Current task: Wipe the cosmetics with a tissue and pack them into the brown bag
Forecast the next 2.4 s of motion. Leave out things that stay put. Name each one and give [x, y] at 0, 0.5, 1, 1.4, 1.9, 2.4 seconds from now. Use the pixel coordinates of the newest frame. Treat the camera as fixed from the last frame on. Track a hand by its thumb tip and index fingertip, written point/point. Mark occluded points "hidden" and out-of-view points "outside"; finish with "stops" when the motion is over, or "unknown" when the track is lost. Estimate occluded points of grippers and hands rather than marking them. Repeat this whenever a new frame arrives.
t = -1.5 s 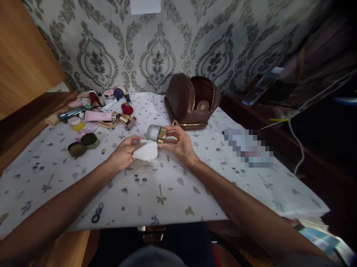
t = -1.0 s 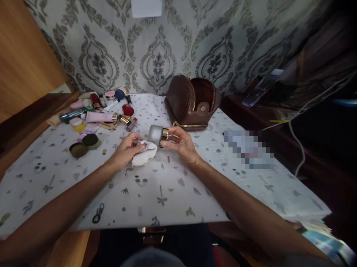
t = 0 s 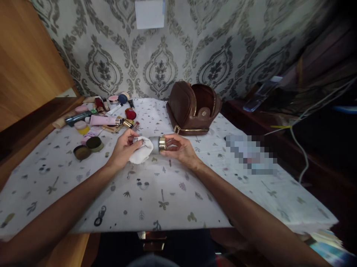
frosted glass bottle with gold collar: [158, 144] [156, 152] [158, 146] [162, 141] [157, 150] [159, 147]
white tissue: [142, 151] [140, 151] [142, 148] [147, 146] [143, 153] [160, 155]
left hand: [144, 142]/[138, 138] [145, 141]/[140, 139] [145, 141]/[139, 137] [143, 148]/[146, 151] [143, 145]/[142, 141] [152, 158]/[158, 163]
right hand: [160, 155]/[163, 140] [162, 158]/[158, 143] [165, 150]/[161, 141] [169, 141]/[165, 139] [165, 152]/[160, 145] [160, 152]/[160, 146]

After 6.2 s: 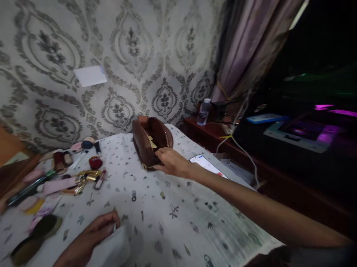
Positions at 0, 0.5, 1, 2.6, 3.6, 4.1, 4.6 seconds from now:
white tissue: [113, 247] [108, 258] [107, 254] hidden [117, 201] [111, 199] [105, 210]
round pink cosmetic jar: [77, 147] [77, 147] [77, 147] [75, 139] [121, 209] [114, 213] [112, 206]
left hand: [115, 224]/[117, 228] [110, 234]/[118, 230] [106, 229]/[116, 225] [82, 145]/[73, 136] [114, 218]/[122, 200] [110, 208]/[117, 191] [105, 204]/[108, 191]

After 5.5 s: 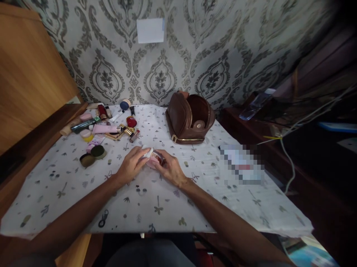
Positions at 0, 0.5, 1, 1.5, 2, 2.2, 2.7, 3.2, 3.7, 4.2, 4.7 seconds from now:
round pink cosmetic jar: [153, 159] [155, 160] [153, 159] [155, 160] [154, 160] [153, 159] [157, 160] [159, 160] [162, 163] stops
left hand: [147, 158]/[152, 149] [149, 161]/[154, 156] [146, 158]/[150, 152] [146, 159]/[151, 152] [146, 156]/[149, 150] [145, 155]/[148, 149] [148, 160]/[152, 152] [149, 161]/[152, 153] [151, 164]/[155, 157] [149, 162]/[152, 155] [150, 162]/[153, 155]
right hand: [154, 162]/[152, 152] [152, 163]/[150, 152] [152, 163]/[150, 153] [153, 163]/[153, 154] [156, 160]/[154, 153] [154, 161]/[155, 154] [153, 162]/[152, 154] [155, 164]/[155, 155] [155, 167]/[156, 158] [155, 164]/[154, 155] [157, 168]/[158, 160]

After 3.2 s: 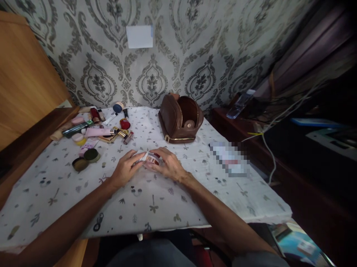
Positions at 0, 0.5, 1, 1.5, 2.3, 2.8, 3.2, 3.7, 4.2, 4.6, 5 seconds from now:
right hand: [149, 164]/[149, 155] [150, 166]/[150, 158] [149, 163]/[148, 155] [151, 168]/[152, 160] [153, 165]/[150, 155] [148, 163]/[148, 157] [149, 164]/[149, 158] [145, 165]/[150, 144] [148, 164]/[149, 153] stops

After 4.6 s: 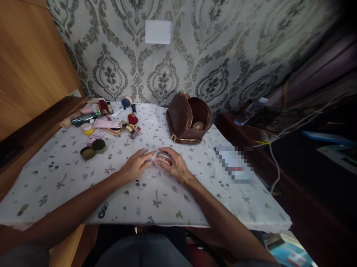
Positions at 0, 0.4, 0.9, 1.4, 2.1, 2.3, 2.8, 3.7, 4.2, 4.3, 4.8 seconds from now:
right hand: [158, 161]/[157, 151] [156, 158]/[157, 150] [159, 161]/[159, 153] [159, 154]/[159, 152] [163, 150]/[160, 151] [163, 151]/[160, 150] [165, 152]/[164, 148] [165, 150]/[160, 151] [159, 171]/[157, 144] [159, 170]/[157, 144] [158, 169]/[157, 149]

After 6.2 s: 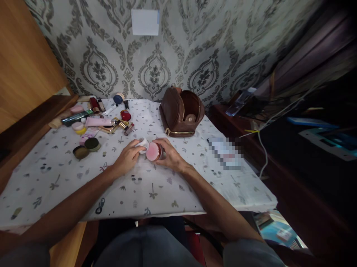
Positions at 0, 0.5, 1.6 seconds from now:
left hand: [137, 151]/[147, 150] [139, 147]/[146, 140] [143, 149]/[152, 143]
right hand: [153, 161]/[150, 142] [155, 148]/[156, 145] [155, 152]/[147, 146]

